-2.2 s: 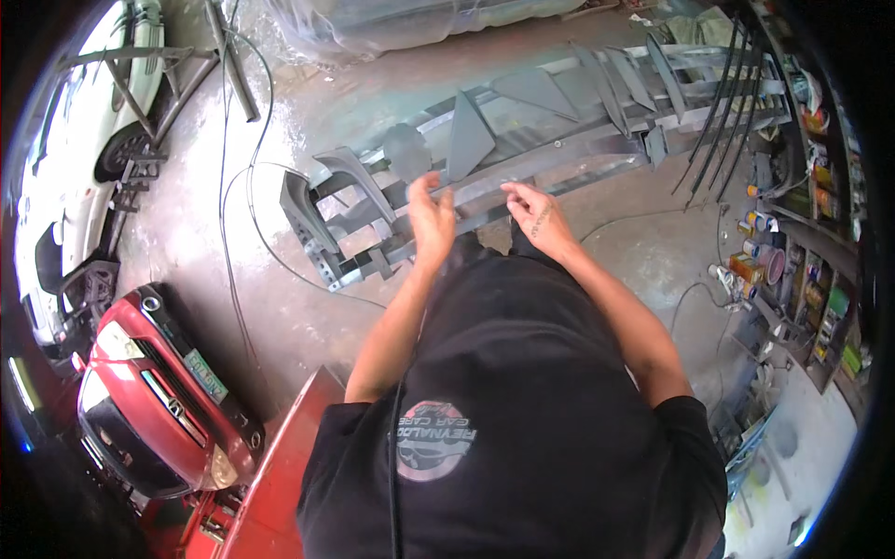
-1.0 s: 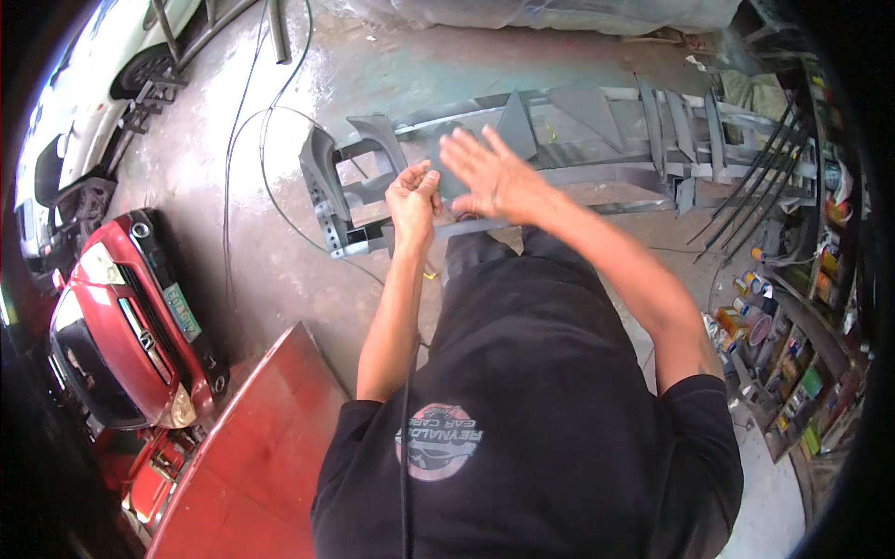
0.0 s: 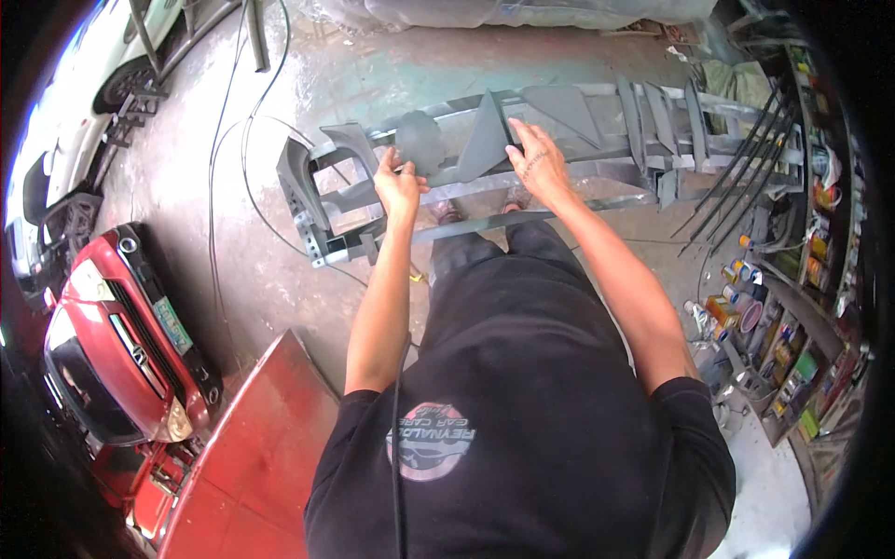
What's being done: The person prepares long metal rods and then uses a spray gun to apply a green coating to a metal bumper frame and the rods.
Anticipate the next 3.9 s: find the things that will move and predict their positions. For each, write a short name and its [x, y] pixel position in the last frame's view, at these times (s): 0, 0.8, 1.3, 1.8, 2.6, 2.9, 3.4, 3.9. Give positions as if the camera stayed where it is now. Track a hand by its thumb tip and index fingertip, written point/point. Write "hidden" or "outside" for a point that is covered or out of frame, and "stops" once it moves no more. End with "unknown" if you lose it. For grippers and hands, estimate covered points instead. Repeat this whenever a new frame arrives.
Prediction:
long black rod: [761, 187] [761, 187] [761, 187] [761, 187] [761, 187] [761, 187] [761, 187] [757, 162]
left hand: [410, 162]/[392, 150] [476, 181]/[457, 145] [473, 185]/[454, 154] [531, 238]/[536, 232] [600, 282]/[597, 287] [666, 299]/[659, 303] [763, 245]/[768, 227] [761, 176]/[757, 158]
right hand: [511, 149]/[511, 121] [517, 154]/[511, 120] [558, 215]/[559, 212] [586, 230]/[586, 230] [605, 299]/[606, 294] [650, 301]/[651, 295] [731, 299]/[730, 292] [782, 238]/[774, 229]

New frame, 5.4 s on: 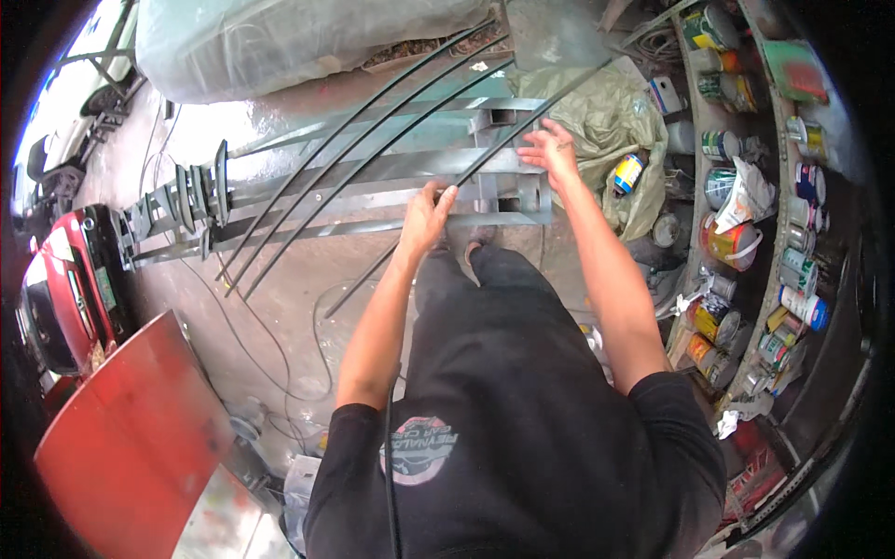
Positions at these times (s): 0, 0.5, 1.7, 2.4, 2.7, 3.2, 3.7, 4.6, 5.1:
long black rod: [482, 159] [463, 179] [455, 190] stops
long black rod: [372, 157] [372, 157] [426, 166] [406, 184] stops
long black rod: [343, 151] [343, 151] [343, 151] [328, 174] [340, 169] [392, 162] [383, 171] [365, 182] [365, 182]
long black rod: [319, 147] [319, 147] [319, 147] [319, 147] [319, 147] [319, 147] [319, 147] [330, 167] [345, 169]
left hand: [455, 189]/[447, 193] [443, 190]/[432, 185] [387, 196]/[383, 190] [308, 198]/[297, 195] [304, 202]/[299, 202] [349, 190]/[347, 188] [348, 190]/[343, 188] [278, 198]/[286, 205] [298, 191]/[302, 202]
right hand: [536, 132]/[538, 123] [487, 133]/[492, 120] [488, 116]/[489, 116] [408, 127]/[410, 123] [386, 131]/[385, 129] [451, 115]/[449, 117] [439, 121]/[469, 99] [374, 131]/[374, 132] [398, 132]/[401, 133]

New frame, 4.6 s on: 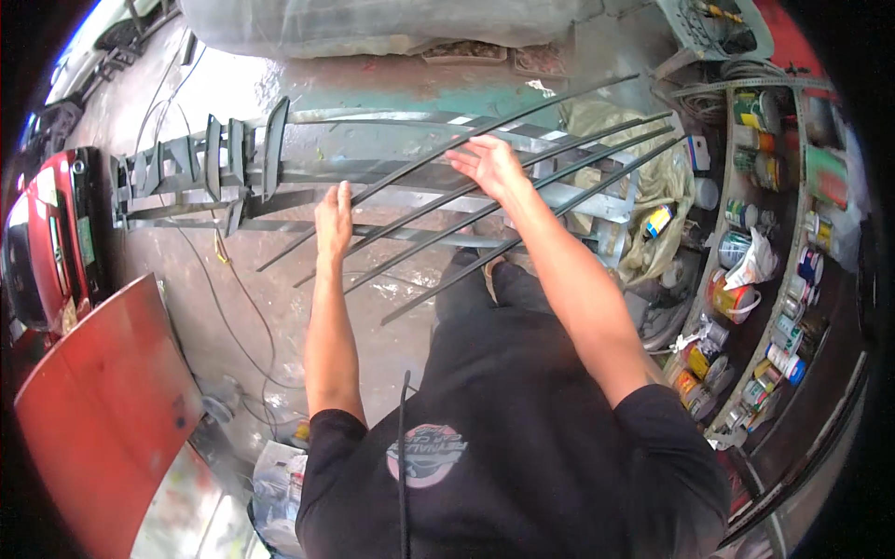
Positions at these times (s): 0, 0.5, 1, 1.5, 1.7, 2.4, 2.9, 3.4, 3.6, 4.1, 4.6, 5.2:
long black rod: [417, 164] [432, 169] [382, 197] stops
spray gun with white-lidded cup: hidden hidden hidden hidden hidden hidden hidden [690, 337] [695, 326] [698, 337] [607, 348] [361, 422]
black air hose: [315, 315] [315, 315] [315, 315] [315, 315] [315, 315] [315, 315] [315, 315] [315, 315] [315, 315] [433, 295] [324, 348] [281, 406]
left hand: [345, 183]/[345, 191] [372, 180]/[368, 193] [416, 228]/[416, 230] [507, 350]/[516, 341] [503, 364]/[512, 356] [435, 345]/[436, 331] [487, 391]/[493, 379] [506, 360]/[500, 357] [515, 364]/[510, 366] [503, 369]/[499, 374] [451, 398]/[453, 384] [373, 415]/[319, 392]
right hand: [473, 138]/[469, 138] [500, 147]/[496, 147] [485, 249]/[475, 240] [520, 330]/[512, 332] [525, 342]/[515, 343] [503, 343]/[501, 337] [538, 364]/[538, 357] [665, 347]/[666, 346] [681, 329]/[684, 332] [682, 335]/[685, 338] [594, 361]/[600, 352] [407, 407]/[394, 396]

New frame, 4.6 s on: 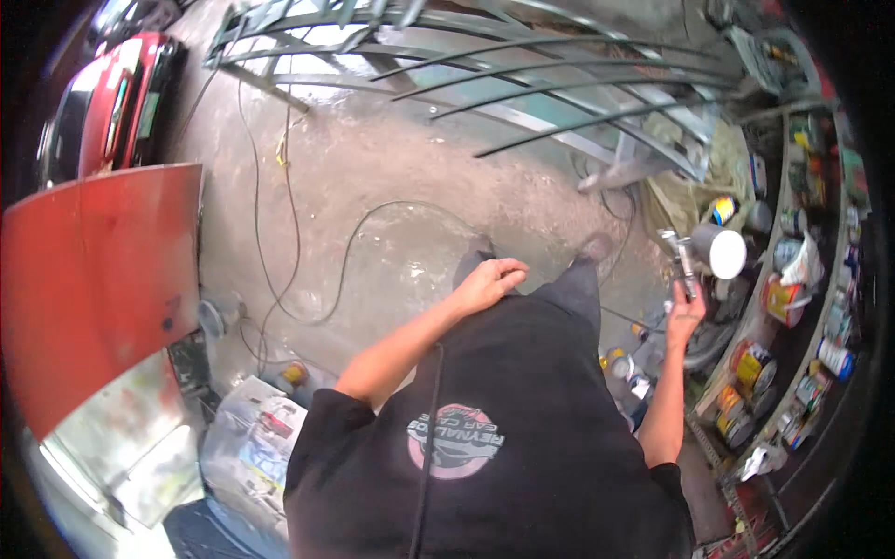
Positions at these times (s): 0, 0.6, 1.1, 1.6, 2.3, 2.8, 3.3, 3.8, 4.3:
spray gun with white-lidded cup: [695, 256] [423, 220] [374, 192] [291, 172] [251, 121] [247, 78] [247, 38] [243, 14] [249, 9]
black air hose: [378, 208] [303, 238] [295, 222] [252, 249] [238, 182] [249, 150] [271, 99] [253, 48] [265, 35]
left hand: [522, 278]/[524, 270] [443, 213]/[381, 173] [388, 184]/[341, 159] [291, 205]/[293, 195] [272, 129]/[284, 131] [267, 89]/[273, 93] [278, 46]/[280, 49] [283, 17]/[284, 9] [292, 20]/[295, 12]
right hand: [677, 283]/[682, 276] [475, 252]/[463, 231] [418, 228]/[402, 204] [313, 201]/[324, 182] [262, 150]/[275, 137] [253, 109]/[266, 99] [246, 67]/[264, 62] [242, 37]/[259, 33] [247, 31]/[265, 26]

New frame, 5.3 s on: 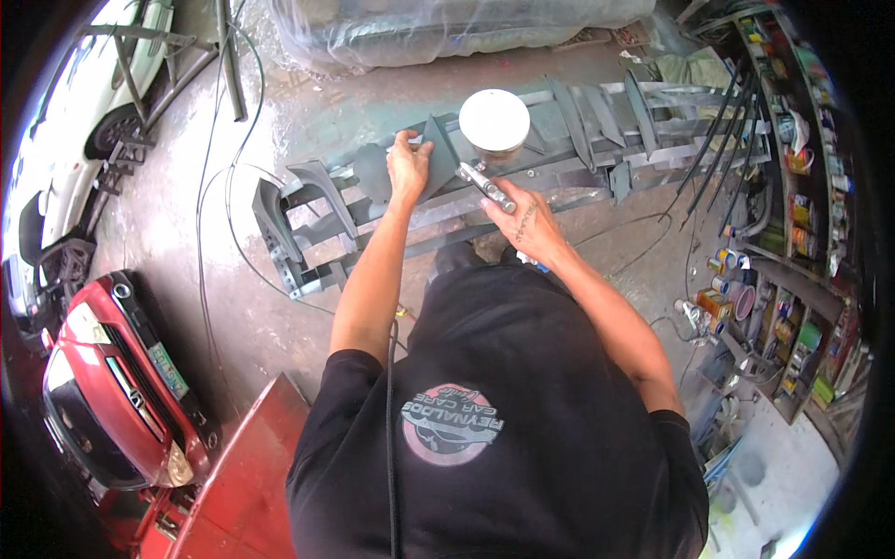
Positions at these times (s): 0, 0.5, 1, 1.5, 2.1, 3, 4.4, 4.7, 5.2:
spray gun with white-lidded cup: [488, 162] [491, 162] [500, 160] [496, 162] [500, 178] [633, 229] [670, 214] [680, 209] [689, 204]
black air hose: [636, 219] [635, 222] [632, 225] [635, 222] [674, 228] [721, 264] [735, 258] [735, 264] [740, 266]
left hand: [428, 143]/[413, 136] [424, 139]/[413, 131] [435, 142]/[425, 132] [460, 180]/[465, 183] [457, 174]/[462, 172] [585, 201]/[581, 198] [607, 196]/[604, 191] [615, 205]/[611, 200] [632, 207]/[628, 205]
right hand: [486, 202]/[493, 186] [487, 201]/[495, 183] [491, 199]/[497, 181] [491, 204]/[497, 188] [501, 218]/[503, 208] [622, 260]/[621, 242] [662, 242]/[658, 230] [670, 234]/[666, 226] [678, 229]/[674, 220]

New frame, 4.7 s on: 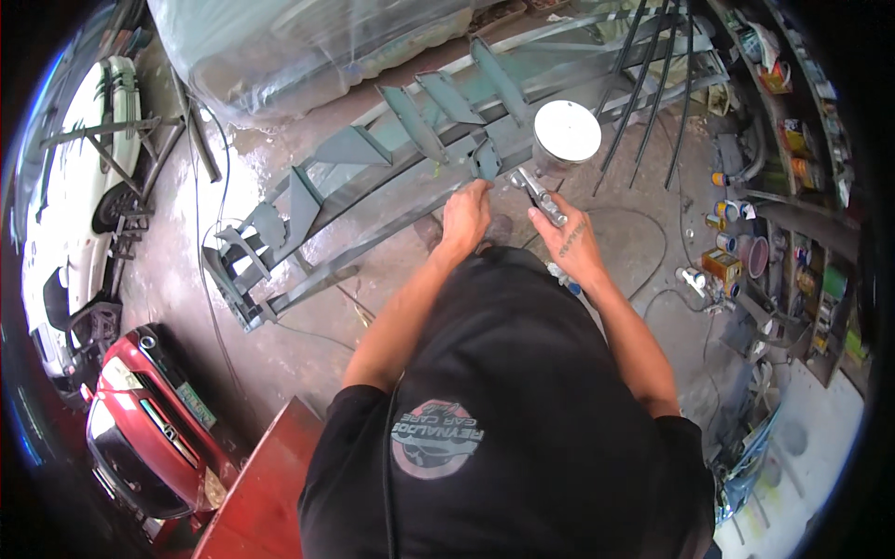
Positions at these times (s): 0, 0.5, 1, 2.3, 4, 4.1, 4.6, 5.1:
spray gun with white-lidded cup: [551, 173] [563, 164] [582, 158] [583, 210] [674, 136] [674, 125] [660, 102] [672, 59]
black air hose: [657, 224] [668, 225] [679, 232] [671, 237] [730, 265] [732, 262] [743, 232] [747, 193]
left hand: [487, 192]/[487, 187] [504, 189]/[506, 187] [540, 210]/[541, 209] [565, 250]/[576, 233] [689, 244]/[685, 235] [699, 240]/[693, 227] [699, 214]/[693, 191] [731, 204]/[720, 194]
right hand: [534, 210]/[541, 199] [544, 200]/[553, 189] [564, 193]/[569, 178] [563, 249]/[566, 226] [675, 189]/[670, 168] [676, 179]/[671, 162] [674, 152]/[658, 130] [687, 108]/[666, 100]

